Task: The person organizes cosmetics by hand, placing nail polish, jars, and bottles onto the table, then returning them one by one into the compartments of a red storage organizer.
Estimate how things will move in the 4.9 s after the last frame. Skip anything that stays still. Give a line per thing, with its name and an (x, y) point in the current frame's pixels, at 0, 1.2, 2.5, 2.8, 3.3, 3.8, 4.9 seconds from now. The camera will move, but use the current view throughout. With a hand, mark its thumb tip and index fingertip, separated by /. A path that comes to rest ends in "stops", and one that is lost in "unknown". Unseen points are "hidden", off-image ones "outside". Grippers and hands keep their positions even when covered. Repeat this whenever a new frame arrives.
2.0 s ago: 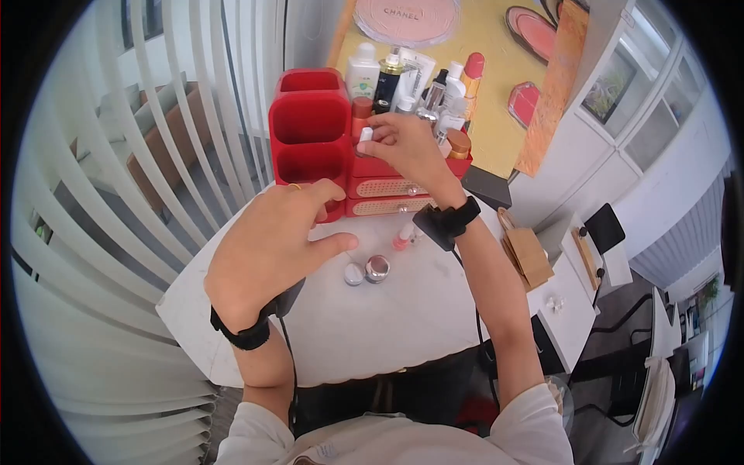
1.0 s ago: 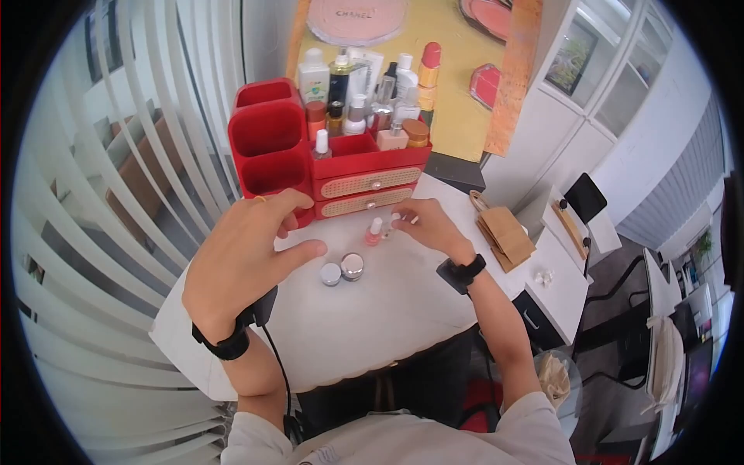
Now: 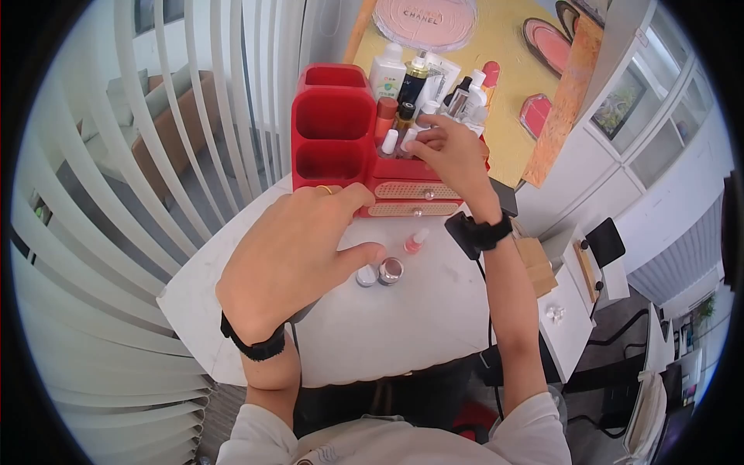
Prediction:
pink nail polish bottle: (415, 242) (433, 141) (425, 148) stops
silver-lidded jar: (391, 271) (391, 271) (391, 271) (391, 271) (399, 274) (400, 277) (322, 272)
small blue jar: (366, 276) (366, 276) (366, 276) (366, 276) (384, 277) hidden hidden
left hand: (376, 255)/(361, 210) (373, 244)/(361, 202) (354, 218)/(351, 194) (411, 256)/(408, 226) (398, 289)/(417, 264) (392, 289)/(415, 273) (313, 288)/(332, 261)
right hand: (412, 142)/(418, 132) (446, 133)/(448, 118) (415, 269)/(414, 256) (456, 227)/(454, 224) (486, 219)/(476, 220) (490, 215)/(477, 218) (483, 216)/(468, 218)

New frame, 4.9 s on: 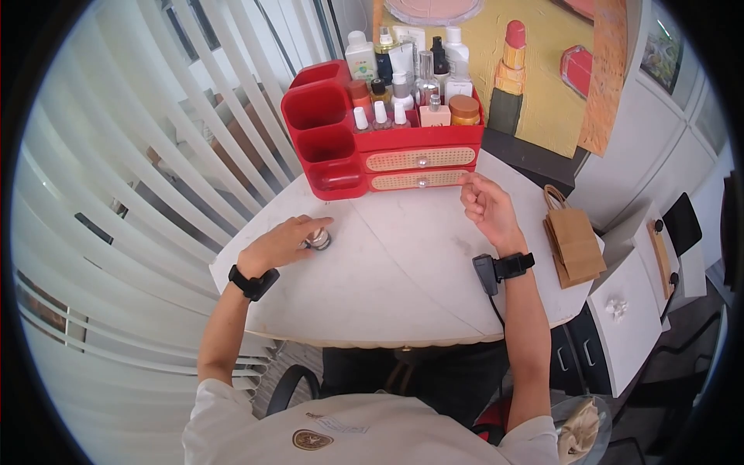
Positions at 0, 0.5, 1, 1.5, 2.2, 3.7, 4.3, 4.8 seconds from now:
pale yellow nail polish bottle: (362, 121) (362, 121) (361, 119) (342, 138) (349, 219) stops
clear nail polish bottle: (381, 117) (381, 117) (381, 117) (381, 117) (381, 117) (367, 212) (368, 218) (368, 218)
left hand: (311, 252)/(328, 229) (333, 187)/(329, 158) (365, 114)/(359, 106) (327, 113)/(326, 106) (348, 213)/(345, 205) (366, 207)/(364, 198) (380, 168)/(373, 151) (396, 102)/(396, 93)

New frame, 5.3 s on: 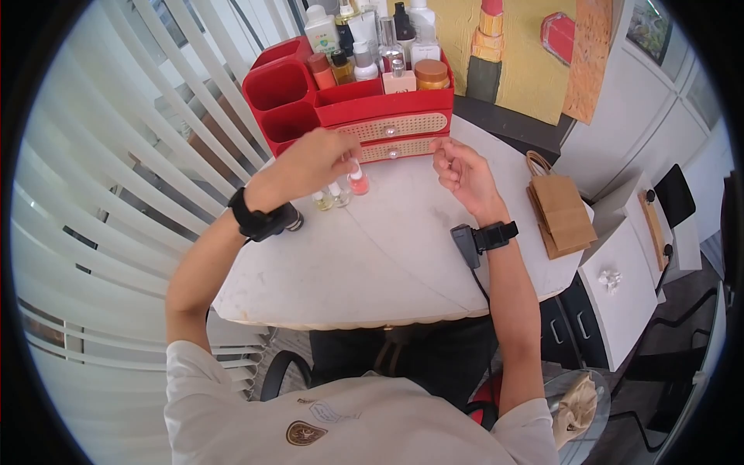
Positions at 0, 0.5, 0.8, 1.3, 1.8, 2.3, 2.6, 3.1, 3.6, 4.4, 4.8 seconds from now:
tall frosted bottle with silver pump: (391, 50) (391, 50) (391, 50) (391, 50) (391, 50) (387, 52) (378, 1) (420, 155) (411, 163) stops
square pink perfume bottle: (399, 80) (399, 80) (399, 80) (399, 80) (399, 80) (399, 80) (399, 80) (399, 80) (399, 80) (392, 79) (415, 72)
left hand: (354, 164)/(353, 156) (348, 184)/(350, 174) (352, 183)/(350, 169) (397, 247)/(367, 265) (381, 276)/(354, 265) (381, 274)/(354, 262) (381, 274)/(354, 264) (381, 273)/(356, 269) (382, 273)/(356, 270) (384, 275)/(356, 263) (384, 275)/(357, 272)
right hand: (448, 143)/(432, 147) (448, 143)/(432, 147) (448, 143)/(432, 147) (448, 108)/(445, 103) (414, 51)/(417, 44) (371, 33)/(389, 30) outside (412, 144)/(422, 133) (408, 153)/(416, 138) (403, 85)/(392, 55) (439, 67)/(425, 24)

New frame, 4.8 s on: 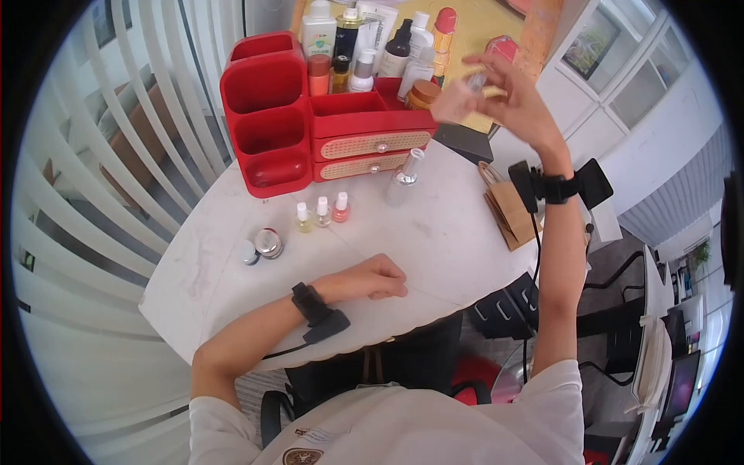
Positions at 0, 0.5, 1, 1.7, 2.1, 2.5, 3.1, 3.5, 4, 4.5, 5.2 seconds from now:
square pink perfume bottle: (456, 101) (429, 186) stops
translucent rectangular bottle: (416, 74) (416, 74) (416, 74) (411, 80) (409, 78) (410, 75) (471, 128) (438, 159) (434, 166) stops
right hand: (471, 99)/(469, 58) (440, 192)/(430, 162) (440, 194)/(428, 165) (405, 70)/(441, 53) (405, 70)/(441, 57) (403, 62)/(443, 49) (467, 121)/(497, 106) (428, 161)/(453, 142) (419, 179)/(448, 152) (432, 186)/(462, 149) (415, 97)/(430, 90)

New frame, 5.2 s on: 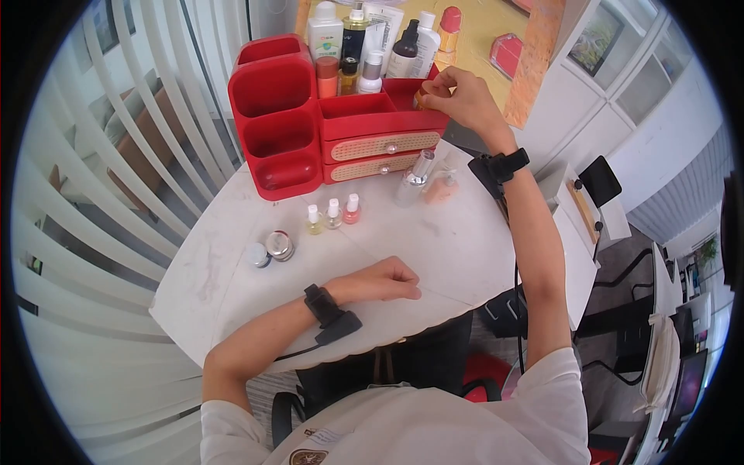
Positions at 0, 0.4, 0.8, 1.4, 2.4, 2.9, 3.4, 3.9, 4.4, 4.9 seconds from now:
tall frosted bottle with silver pump: (415, 179) (415, 179) (415, 179) (415, 179) (415, 179) (415, 179) (415, 179) (444, 183) (514, 187) (514, 187)
amber jar with brown lid: (431, 96) (437, 82) (403, 202) (270, 209) (275, 229) (292, 224) stops
left hand: (420, 293)/(388, 291) (418, 295)/(389, 292) (418, 328)/(387, 318) (287, 230)/(272, 184) (305, 251)/(284, 211) (342, 155)/(324, 134) (437, 171)/(426, 137) (427, 176)/(423, 158) (418, 171)/(414, 151) (341, 74)/(333, 54)
right hand: (424, 98)/(438, 90) (440, 79)/(459, 48) (402, 217)/(409, 159) (415, 219)/(415, 171) (497, 151)/(487, 146) (473, 159)/(469, 150) (473, 158)/(471, 152) (473, 155)/(470, 146) stops

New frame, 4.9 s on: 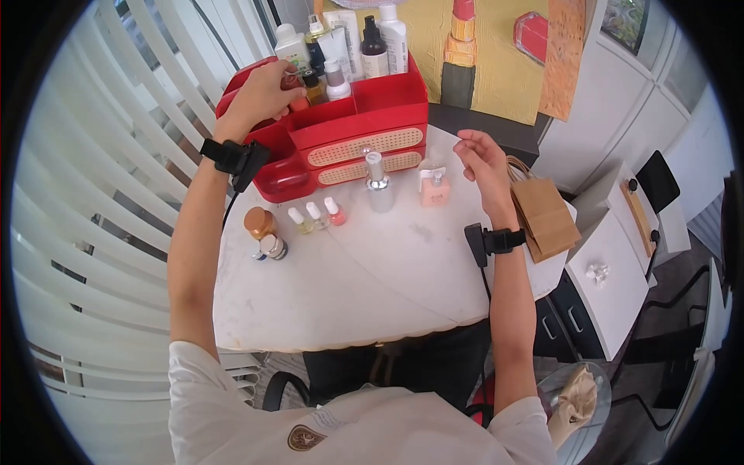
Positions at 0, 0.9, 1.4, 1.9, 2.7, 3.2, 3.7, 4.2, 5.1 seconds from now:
coral bottle with brown cap: (295, 95) (365, 205) (365, 207) (365, 207) (365, 207) (365, 207) (365, 207) (365, 207) hidden
amber oil bottle with black cap: (314, 88) (314, 88) (314, 88) (312, 84) (388, 211) (390, 220) (395, 214) stops
small white bottle with silver collar: (336, 81) (336, 81) (336, 81) (336, 81) (336, 81) (336, 81) (336, 81) (331, 80) (411, 203)
left hand: (298, 88)/(294, 70) (363, 206)/(362, 161) (361, 190)/(347, 141) (321, 83)/(302, 62) (383, 225)/(399, 203) (380, 223)/(394, 212) (335, 75)/(328, 66) (339, 65)/(320, 60) (403, 201)/(419, 192)

